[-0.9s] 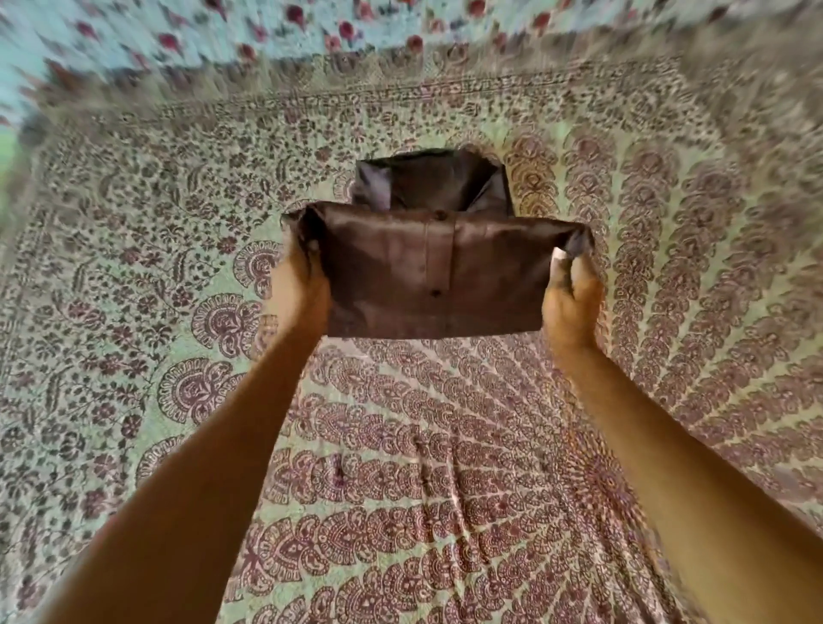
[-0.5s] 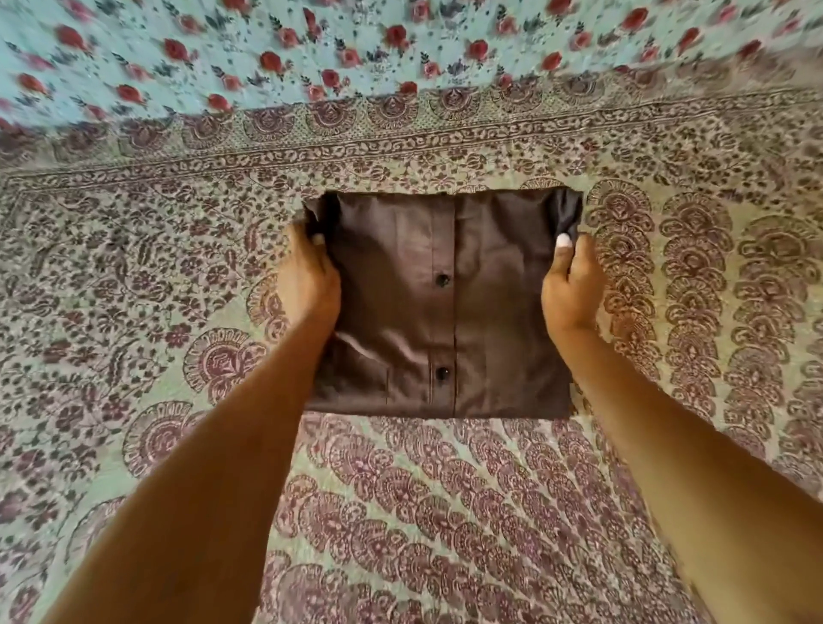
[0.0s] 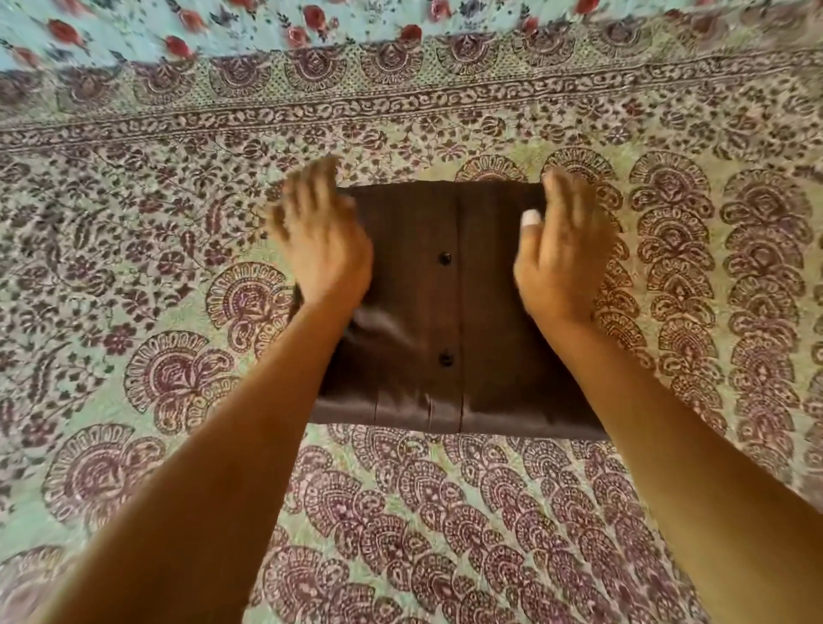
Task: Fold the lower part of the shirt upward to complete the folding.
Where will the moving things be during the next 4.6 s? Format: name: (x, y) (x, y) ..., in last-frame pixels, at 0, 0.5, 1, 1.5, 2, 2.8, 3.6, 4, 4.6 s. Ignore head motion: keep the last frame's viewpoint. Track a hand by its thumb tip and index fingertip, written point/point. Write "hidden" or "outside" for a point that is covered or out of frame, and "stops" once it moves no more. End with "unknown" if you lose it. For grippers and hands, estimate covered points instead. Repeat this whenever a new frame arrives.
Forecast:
dark brown button-up shirt: (445, 309) (443, 313) (443, 313) (443, 313) (448, 310) (461, 327) hidden hidden hidden
left hand: (343, 194)/(319, 154) (317, 238)/(300, 207) (373, 338)/(358, 290) (392, 375)/(372, 323) (314, 324)/(281, 330) (399, 288)/(418, 231) outside/(154, 508) unknown
right hand: (537, 209)/(556, 171) (496, 246)/(523, 205) (507, 349)/(529, 300) (498, 368)/(517, 315) (498, 363)/(512, 307) (454, 173)/(430, 229) unknown

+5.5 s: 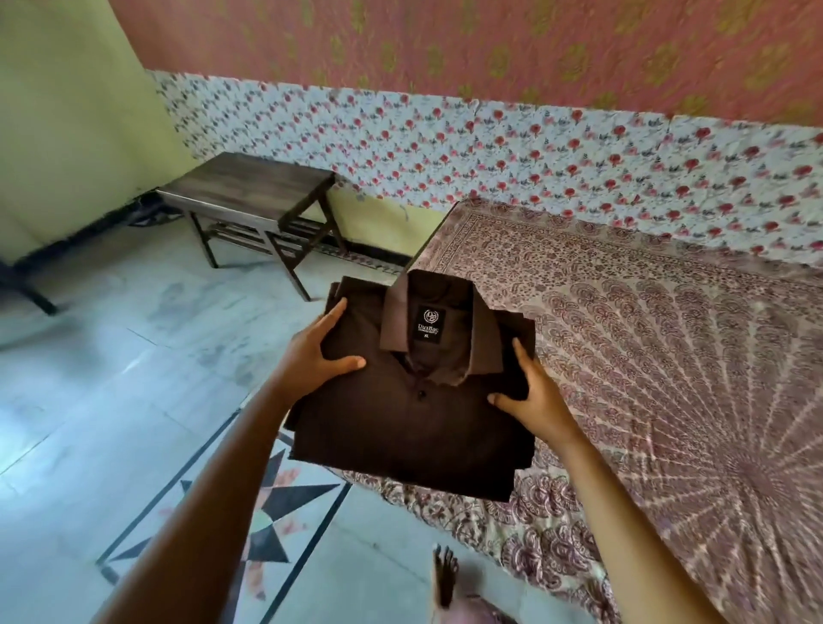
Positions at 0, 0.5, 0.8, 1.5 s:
dark brown button-up shirt: (418, 390) (363, 412) (376, 403) (386, 398)
left hand: (364, 359)/(345, 293) (332, 384)/(328, 344) (348, 380)/(348, 345) (366, 403)/(367, 384)
right hand: (485, 392)/(515, 335) (408, 423)/(439, 390) (412, 412)/(440, 383) (399, 420)/(424, 417)

